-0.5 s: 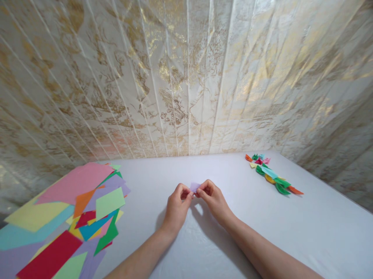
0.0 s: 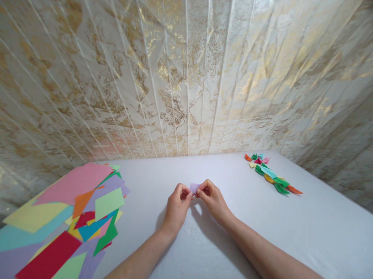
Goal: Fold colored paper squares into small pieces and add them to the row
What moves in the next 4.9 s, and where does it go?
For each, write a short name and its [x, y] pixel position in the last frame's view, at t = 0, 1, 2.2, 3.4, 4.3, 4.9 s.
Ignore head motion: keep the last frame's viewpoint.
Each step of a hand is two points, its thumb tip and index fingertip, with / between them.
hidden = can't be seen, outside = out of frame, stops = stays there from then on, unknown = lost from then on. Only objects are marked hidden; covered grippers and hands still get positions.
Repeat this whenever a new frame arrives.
left hand: [192, 193]/[189, 194] [196, 192]/[192, 202] [197, 193]/[194, 201] [192, 192]/[191, 194] [192, 192]/[193, 190] [192, 191]/[189, 194]

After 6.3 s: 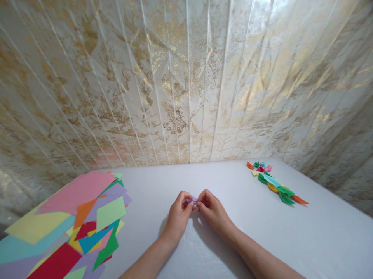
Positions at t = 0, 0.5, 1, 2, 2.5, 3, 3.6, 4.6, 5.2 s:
left hand: [194, 202]/[193, 202] [193, 201]/[193, 201] [194, 200]/[192, 201] [195, 199]/[192, 193] [195, 199]/[193, 205] [195, 202]/[195, 207] stops
right hand: [198, 203]/[199, 205] [196, 202]/[198, 203] [197, 199]/[200, 206] [197, 197]/[202, 206] [193, 202]/[199, 213] [196, 204]/[196, 206] stops

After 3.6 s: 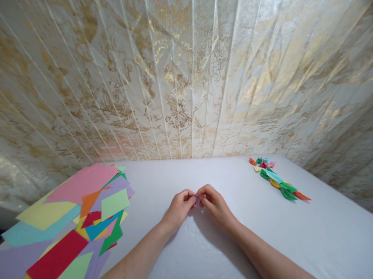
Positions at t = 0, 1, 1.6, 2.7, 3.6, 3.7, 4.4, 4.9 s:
left hand: [198, 197]/[198, 202] [198, 194]/[197, 200] [198, 194]/[196, 201] [198, 197]/[195, 202] [198, 193]/[197, 199] [196, 192]/[197, 194] [196, 193]/[196, 196] [198, 194]/[196, 197]

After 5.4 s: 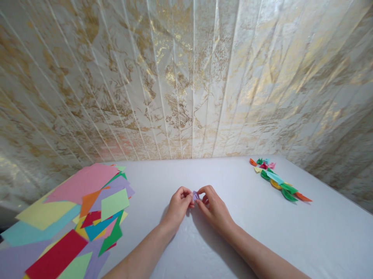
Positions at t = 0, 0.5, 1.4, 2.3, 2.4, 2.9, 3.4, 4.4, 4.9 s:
left hand: [195, 193]/[191, 196] [195, 195]/[191, 196] [192, 193]/[193, 191] [193, 193]/[194, 191] [193, 194]/[195, 192] [198, 195]/[197, 193] [198, 199]/[195, 194] [199, 202]/[199, 195] [200, 203]/[200, 197]
right hand: [199, 201]/[198, 197] [201, 200]/[199, 197] [201, 198]/[194, 190] [202, 201]/[194, 190] [203, 202]/[195, 190] [203, 197]/[199, 197] stops

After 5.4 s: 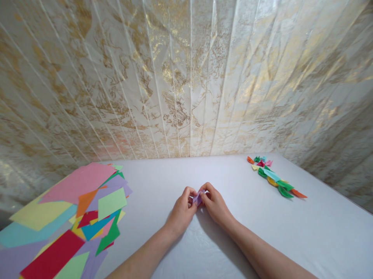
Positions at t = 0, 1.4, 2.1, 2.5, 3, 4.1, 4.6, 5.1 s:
left hand: [198, 202]/[198, 198] [200, 195]/[197, 200] [195, 190]/[194, 198] [195, 190]/[194, 197] [198, 193]/[197, 200] [202, 201]/[196, 199] [204, 204]/[198, 208] [201, 199]/[199, 205]

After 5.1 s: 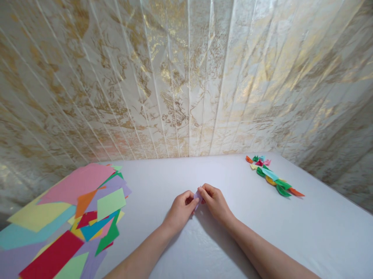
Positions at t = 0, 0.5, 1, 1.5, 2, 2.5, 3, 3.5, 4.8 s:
small lavender folded paper: [198, 198] [199, 196] [193, 191] [194, 192] [193, 195] [194, 196] [194, 192] [199, 192] [198, 189]
left hand: [200, 199]/[198, 205] [200, 201]/[197, 205] [197, 194]/[196, 195] [197, 195]/[198, 196] [192, 198]/[192, 190] [191, 198]/[193, 195] [190, 198]/[192, 195] [194, 195]/[195, 194] [192, 195]/[193, 195]
right hand: [198, 188]/[201, 199] [199, 186]/[203, 200] [199, 189]/[199, 194] [198, 194]/[198, 196] [202, 195]/[198, 196] [201, 196]/[197, 197] [194, 198]/[193, 194] [197, 189]/[198, 196] [198, 188]/[199, 194]

